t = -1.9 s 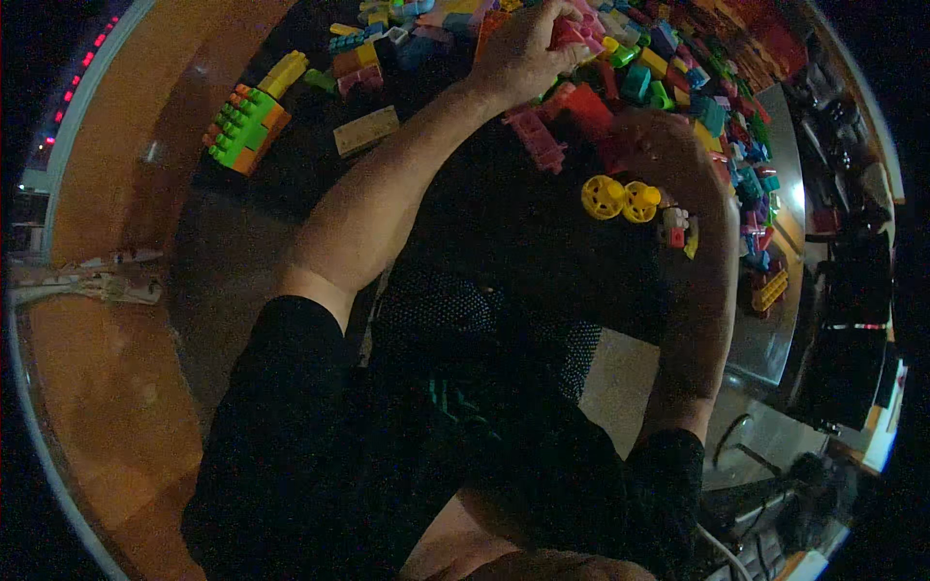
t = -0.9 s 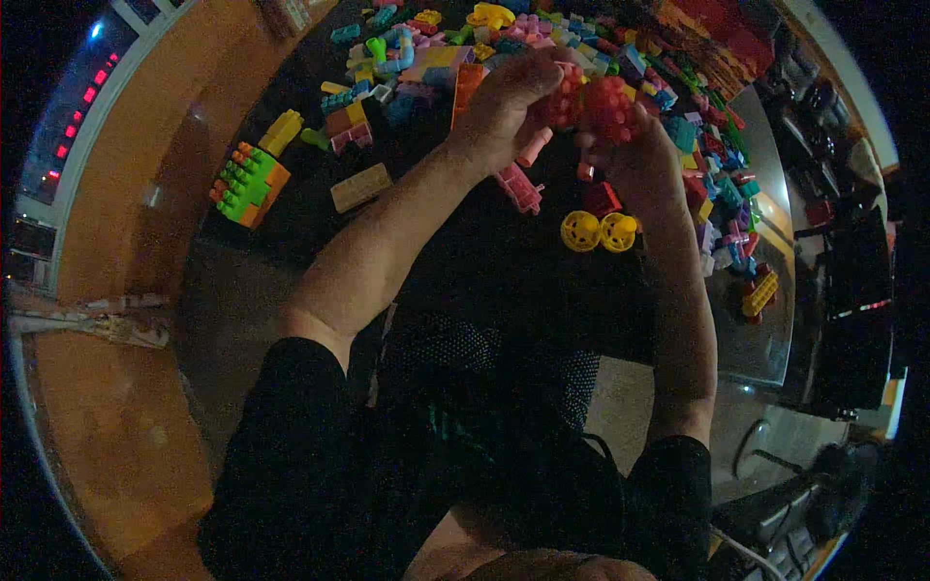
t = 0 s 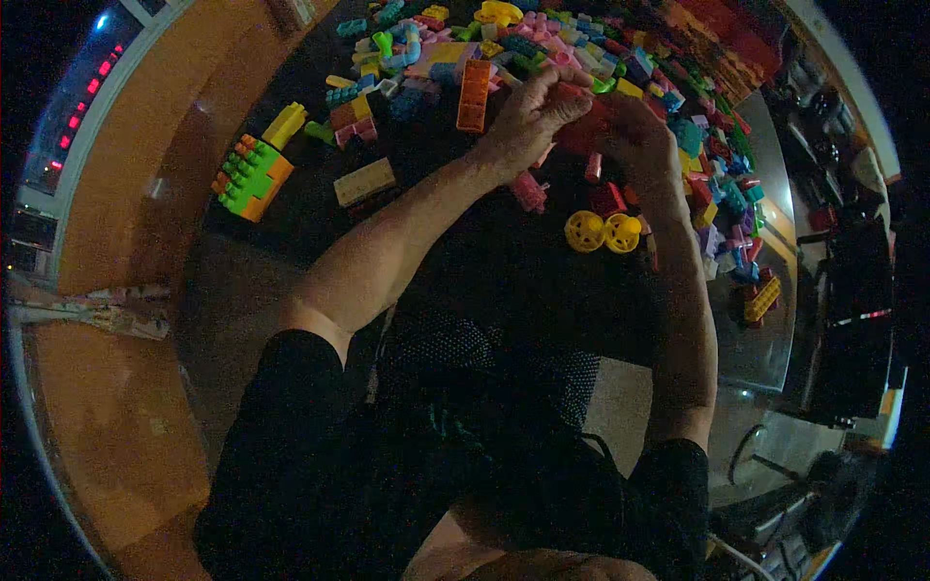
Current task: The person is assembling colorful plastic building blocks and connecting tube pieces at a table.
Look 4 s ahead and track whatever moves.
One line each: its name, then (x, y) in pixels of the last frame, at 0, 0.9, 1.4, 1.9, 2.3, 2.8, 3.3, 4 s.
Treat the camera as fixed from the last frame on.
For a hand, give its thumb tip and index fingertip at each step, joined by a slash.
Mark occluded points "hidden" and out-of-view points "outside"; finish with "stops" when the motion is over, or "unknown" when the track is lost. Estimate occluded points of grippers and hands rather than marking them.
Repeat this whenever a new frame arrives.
red building block: (573, 116) (575, 127) (592, 151) (583, 157) (573, 139) (561, 151) (550, 162) (584, 124)
red building block: (584, 134) (572, 148) (585, 176) (564, 172) (561, 157) (546, 163) (533, 168) hidden
narrow teal block: hidden hidden hidden (701, 124) (617, 118) (589, 140) (583, 162) (579, 150)
teal building block: hidden hidden hidden (701, 109) (616, 93) (594, 128) (591, 131) (625, 114)
left hand: (587, 104)/(587, 89) (596, 115)/(589, 96) (606, 172)/(606, 140) (597, 142)/(597, 135) (591, 102)/(604, 105) (585, 148)/(578, 118) (586, 146)/(575, 134) (595, 157)/(575, 124)
right hand: (597, 132)/(603, 102) (587, 140)/(598, 114) (697, 133)/(707, 112) (698, 131)/(715, 114) (639, 135)/(630, 107) (594, 155)/(599, 129) (591, 155)/(593, 137) (630, 131)/(630, 106)

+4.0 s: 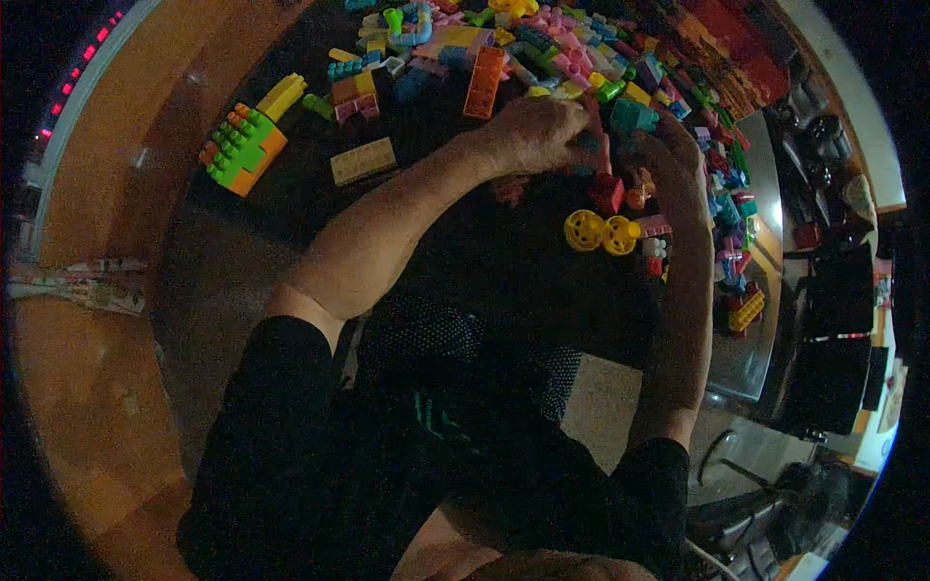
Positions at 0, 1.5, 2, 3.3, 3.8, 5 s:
red building block: (591, 123) (587, 123) (567, 99) (598, 133) hidden hidden
red building block: hidden (577, 147) (557, 122) hidden hidden hidden
narrow teal block: (584, 148) (589, 168) stops
teal building block: (632, 118) (619, 64) (584, 137) (621, 117) stops
long teal block: hidden (606, 32) (601, 105) hidden hidden hidden
left hand: (600, 158)/(582, 122) (608, 126)/(605, 112) (559, 52)/(571, 68) (623, 127)/(606, 115) (628, 213)/(641, 181) (655, 212)/(668, 182)
right hand: (637, 135)/(638, 110) (636, 68)/(636, 34) (595, 133)/(600, 116) (683, 140)/(689, 118) (525, 17)/outside (400, 27)/(383, 20)

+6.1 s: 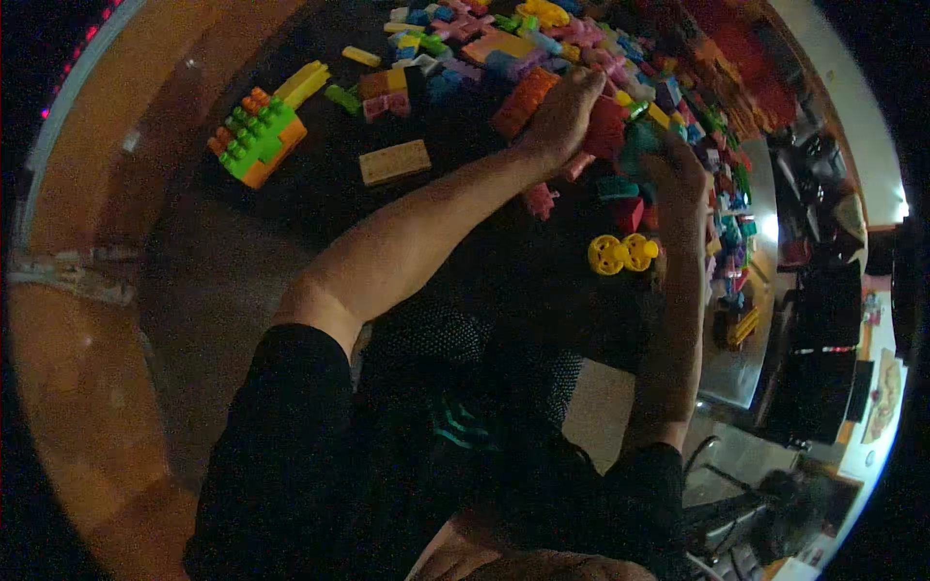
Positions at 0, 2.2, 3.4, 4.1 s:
red building block: (607, 119) hidden (546, 171) (508, 146)
red building block: (599, 141) hidden (527, 171) (495, 150)
long orange block: (523, 103) (495, 103) stops
left hand: (592, 77)/(608, 103) (650, 296)/(671, 287) (562, 157)/(542, 141) (591, 148)/(607, 132)
right hand: (645, 153)/(648, 129) (527, 179)/(524, 141) (683, 165)/(694, 147) (670, 164)/(684, 134)

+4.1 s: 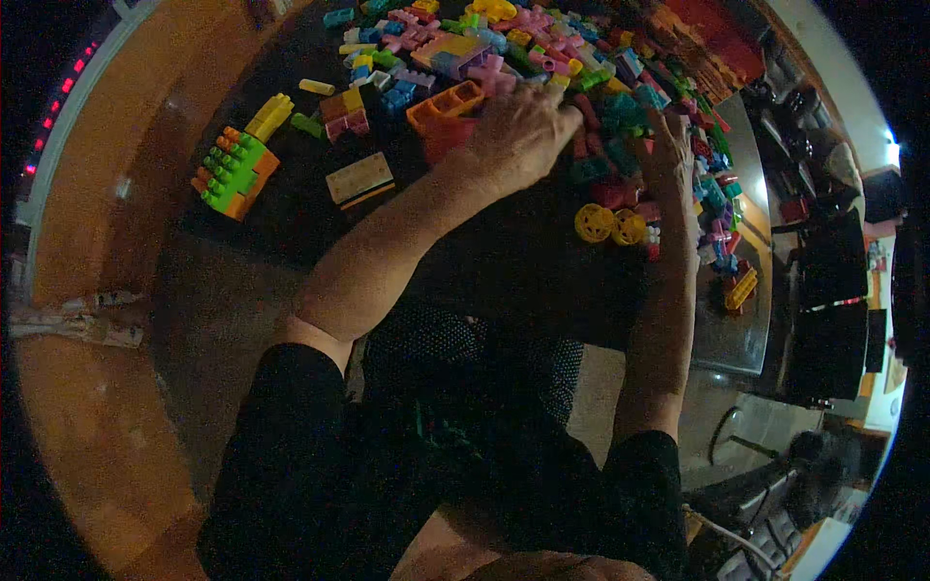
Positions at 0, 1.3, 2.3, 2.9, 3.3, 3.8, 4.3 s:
teal building block: (619, 115) (585, 117) (599, 107) (600, 109) (596, 109) (601, 103) (521, 65)
long teal block: hidden (564, 88) (584, 110) (587, 110) (579, 112) (585, 110) (509, 84)
left hand: (550, 132)/(564, 114) (561, 78)/(573, 82) (583, 111)/(583, 88) (585, 121)/(588, 98) (585, 126)/(587, 98) (587, 118)/(583, 89) (521, 50)/(535, 49)
right hand: (640, 136)/(649, 104) (601, 137)/(593, 116) (606, 122)/(606, 99) (604, 124)/(607, 100) (600, 126)/(603, 104) (607, 125)/(609, 98) (651, 127)/(648, 111)

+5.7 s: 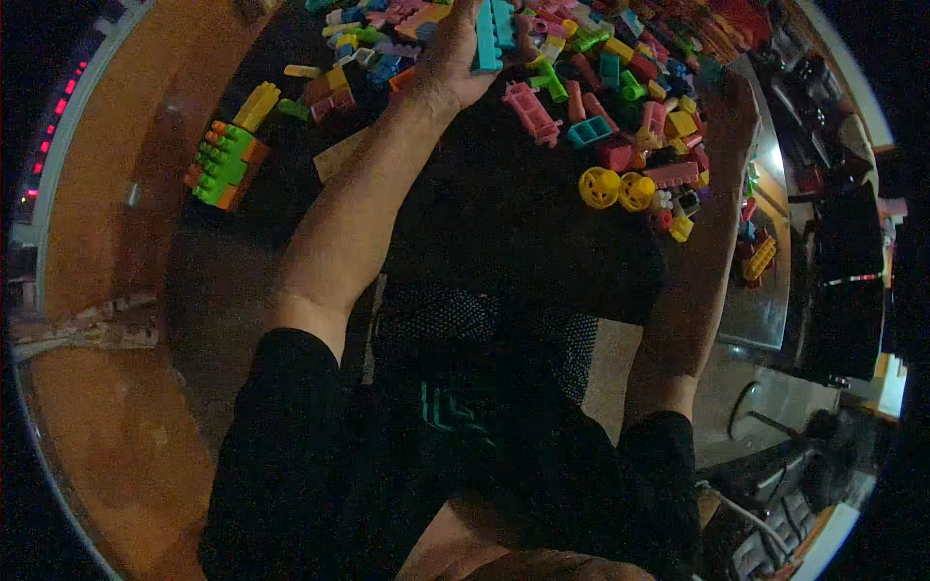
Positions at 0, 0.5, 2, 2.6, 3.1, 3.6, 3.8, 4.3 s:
teal building block: (501, 25) (510, 43) (551, 51) (547, 52) (531, 36) (534, 45) stops
long teal block: (487, 36) (500, 54) (537, 66) (533, 67) (517, 52) (525, 57) (530, 58) (515, 54)
small teal block: (711, 71) (606, 81) (575, 66) (577, 64) (557, 79) (544, 83) (543, 85) (540, 75)
left hand: outside (498, 7)/(497, 14) (528, 14)/(563, 29) (514, 22)/(544, 31) (512, 6)/(535, 15) (516, 7)/(528, 18) (526, 14)/(530, 21) (511, 10)/(527, 20)
right hand: (697, 79)/(717, 73) (598, 90)/(611, 71) (604, 66)/(592, 47) (597, 64)/(587, 47) (570, 82)/(572, 65) (546, 95)/(555, 77) (548, 95)/(553, 77) (545, 89)/(551, 68)

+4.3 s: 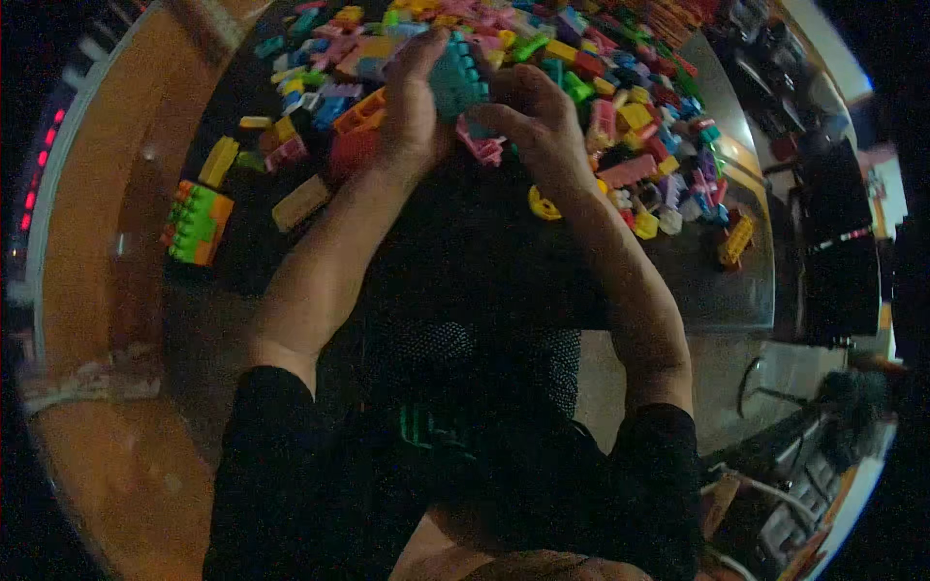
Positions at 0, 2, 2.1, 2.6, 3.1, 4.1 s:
teal building block: (464, 67) (481, 64) (483, 69) (491, 72) (459, 52) (469, 61)
long teal block: (448, 78) (469, 71) (472, 80) (477, 88) (447, 70) (457, 78)
left hand: (436, 36)/(456, 41) (441, 39)/(469, 45) (450, 43)/(478, 51) (448, 48)/(494, 60) (414, 31)/(465, 37) (417, 36)/(447, 44)
right hand: (479, 109)/(485, 87) (637, 67)/(650, 57) (671, 90)/(682, 83) (666, 61)/(669, 49) (510, 117)/(513, 88) (504, 115)/(510, 101)

